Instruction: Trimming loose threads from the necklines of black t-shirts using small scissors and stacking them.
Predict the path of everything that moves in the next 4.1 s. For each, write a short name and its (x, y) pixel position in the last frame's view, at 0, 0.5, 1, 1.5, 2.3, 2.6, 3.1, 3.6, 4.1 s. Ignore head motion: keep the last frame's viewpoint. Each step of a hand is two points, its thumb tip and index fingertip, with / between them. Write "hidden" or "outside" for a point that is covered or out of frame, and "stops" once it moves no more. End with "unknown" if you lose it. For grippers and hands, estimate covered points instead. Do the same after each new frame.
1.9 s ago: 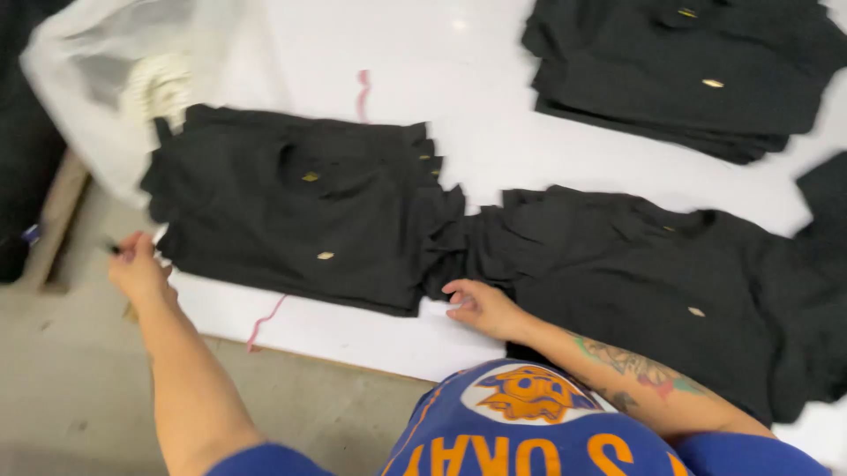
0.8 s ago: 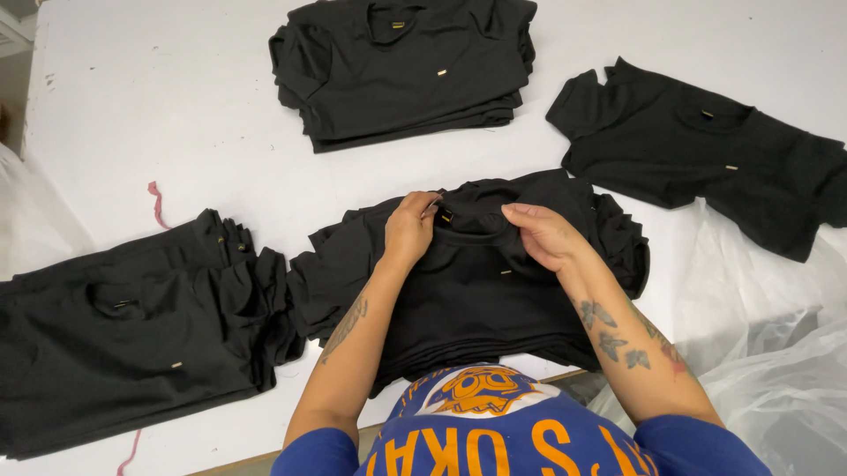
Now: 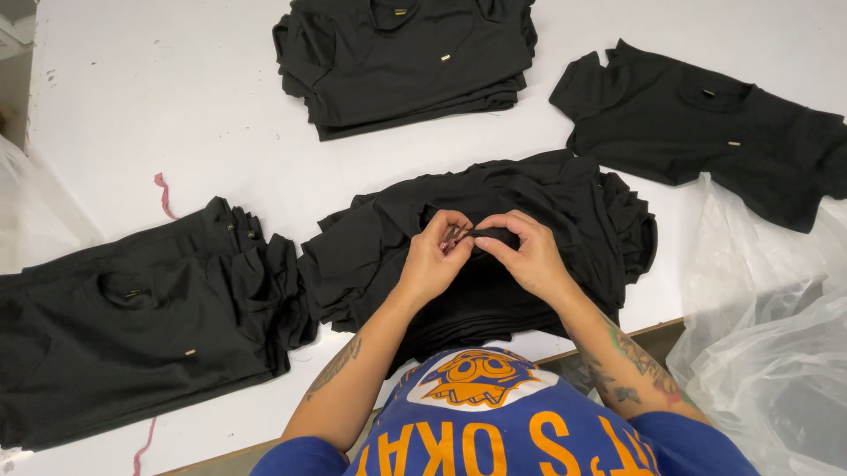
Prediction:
small thread scissors: (453, 235) (463, 247) (474, 248) (476, 253) (475, 260) (472, 261) (444, 233) (458, 261) (458, 267)
left hand: (468, 241)/(467, 226) (460, 255)/(469, 230) (465, 256)/(477, 236) (467, 259)/(480, 241) (464, 266)/(478, 248) (461, 266)/(474, 250) (442, 240)/(453, 215) (471, 252)/(482, 241) (477, 256)/(478, 250)
right hand: (479, 239)/(479, 225) (494, 240)/(486, 233) (491, 250)/(485, 245) (487, 255)/(481, 253) (484, 261)/(474, 258) (481, 264)/(475, 262) (484, 255)/(477, 250) (487, 261)/(489, 226) (492, 250)/(506, 231)

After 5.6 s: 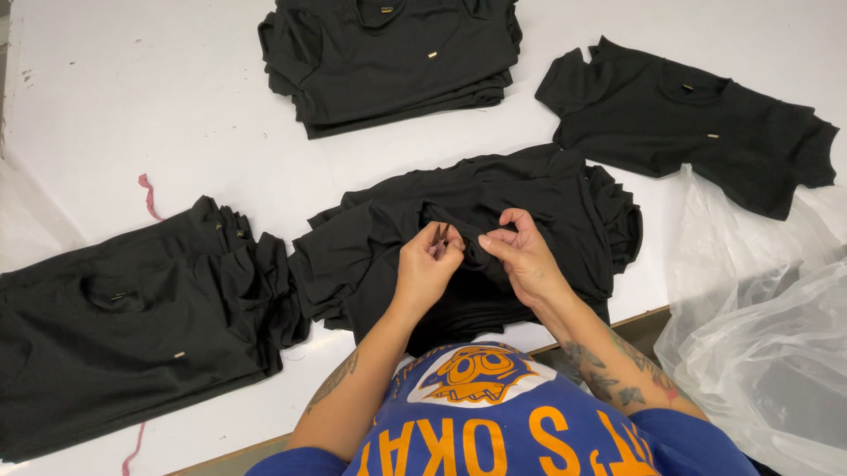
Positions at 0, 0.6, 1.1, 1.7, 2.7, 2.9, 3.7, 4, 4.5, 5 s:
small thread scissors: (439, 239) (463, 262) (448, 252) (445, 246) (464, 245) (453, 238) (465, 248) (449, 237) (426, 247) (422, 247)
right hand: (483, 239)/(504, 221) (473, 239)/(501, 221) (480, 233)/(506, 216) (475, 232)/(500, 218) (487, 236)/(503, 220) (487, 235)/(503, 220) (485, 242)/(494, 226) (485, 241)/(492, 227) (478, 242)/(489, 223) (503, 236)/(499, 227)

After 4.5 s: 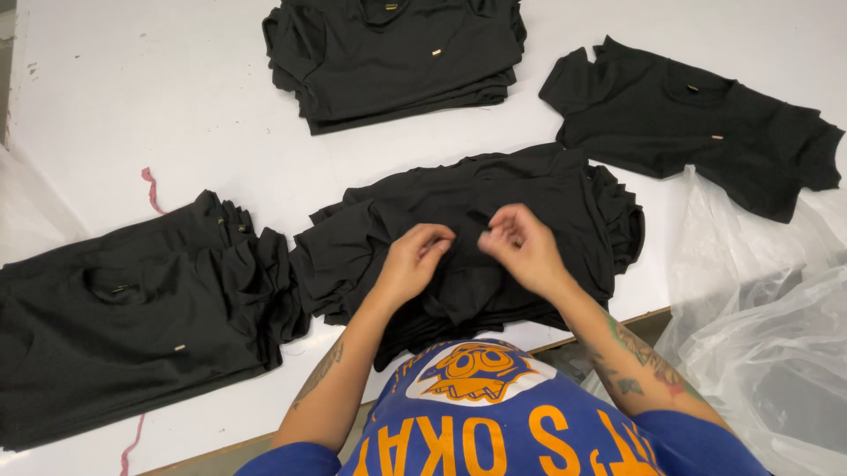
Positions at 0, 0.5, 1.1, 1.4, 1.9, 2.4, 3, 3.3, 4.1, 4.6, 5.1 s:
small thread scissors: (429, 246) (425, 245) (436, 245) (444, 250) (454, 237) (465, 248) (466, 248) (465, 249) (470, 256) (470, 258) (445, 262)
left hand: (449, 244)/(453, 234) (451, 251)/(453, 241) (462, 243)/(466, 232) (473, 250)/(470, 239) (479, 261)/(472, 217) (459, 253)/(469, 236) (461, 255)/(468, 237) (460, 256)/(468, 237) (464, 259)/(477, 241) (463, 260)/(478, 242) (464, 253)/(470, 243)
right hand: (481, 241)/(493, 222) (506, 236)/(502, 226) (476, 258)/(484, 233) (482, 252)/(480, 241) (486, 248)/(480, 243) (485, 248)/(478, 242) (481, 250)/(475, 240) (483, 251)/(476, 241) (479, 261)/(469, 255) (476, 264)/(469, 260) (475, 249)/(473, 243)

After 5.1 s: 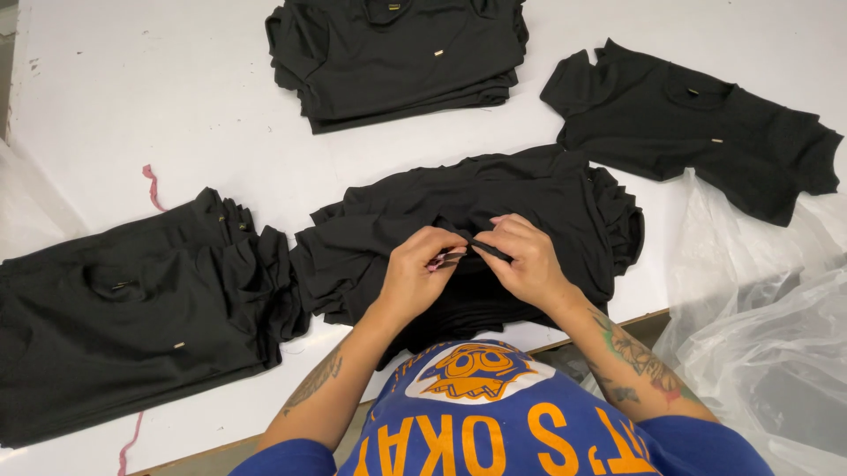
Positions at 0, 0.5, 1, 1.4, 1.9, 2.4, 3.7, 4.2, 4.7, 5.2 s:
small thread scissors: (445, 259) (453, 251) (439, 246) (457, 249) (449, 250) (458, 240) stops
left hand: (464, 250)/(470, 240) (460, 245)/(465, 237) (456, 239)/(461, 235) (463, 237)/(465, 226) (468, 245)/(470, 242) (453, 245)/(462, 222) (454, 251)/(464, 237) stops

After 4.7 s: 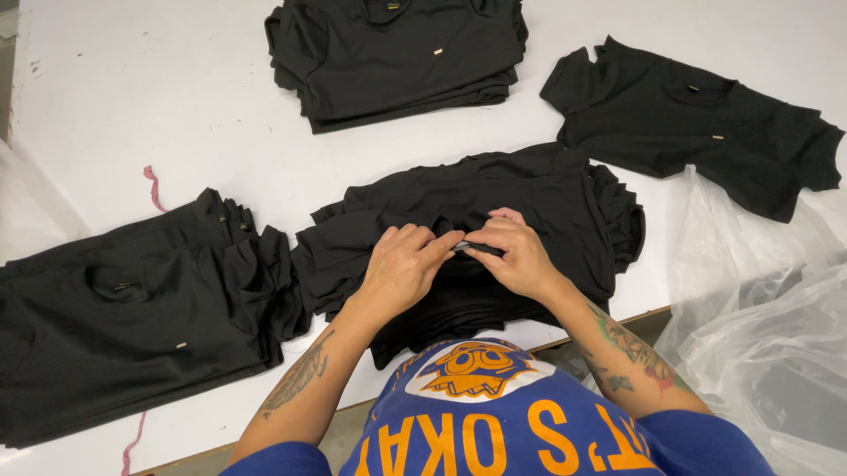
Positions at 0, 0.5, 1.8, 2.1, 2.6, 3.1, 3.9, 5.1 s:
small thread scissors: (458, 246) (458, 246) (441, 245) (434, 216) (462, 228) (435, 225) (463, 234) (451, 248)
left hand: (452, 253)/(460, 238) (453, 250)/(463, 238) (459, 256)/(464, 231) (463, 240)/(465, 218) (480, 226)/(482, 217) (461, 220)/(468, 201) (479, 233)/(484, 223) (463, 241)/(468, 235)
right hand: (468, 250)/(462, 240) (468, 251)/(462, 245) (474, 250)/(469, 229) (494, 243)/(493, 204) (503, 217)/(491, 218) (501, 219)/(484, 222) (492, 226)/(487, 233) (481, 229)/(482, 230)

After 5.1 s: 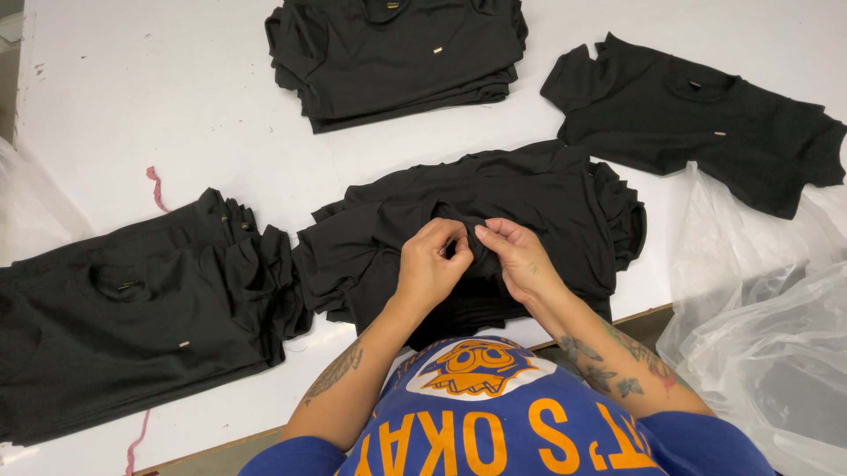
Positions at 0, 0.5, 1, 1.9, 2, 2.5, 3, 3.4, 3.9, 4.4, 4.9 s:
small thread scissors: (449, 247) (454, 247) (445, 255) (465, 237) (466, 238) (463, 239) (451, 235) (454, 240) (429, 232) (434, 228) (387, 263)
left hand: (460, 240)/(465, 235) (464, 239)/(468, 232) (455, 246)/(460, 243) (461, 245)/(461, 226) (461, 245)/(464, 227) (461, 249)/(461, 230) (451, 242)/(456, 225) (457, 247)/(460, 229) (450, 229)/(446, 200) (424, 225)/(433, 212) (378, 236)/(381, 249)
right hand: (479, 229)/(480, 229) (479, 227)/(483, 228) (473, 230)/(475, 233) (485, 225)/(480, 224) (484, 225)/(478, 225) (482, 227)/(476, 225) (484, 225)/(480, 224) (480, 227)/(475, 226) (472, 234)/(469, 235) (515, 216)/(506, 223) (542, 226)/(534, 261)

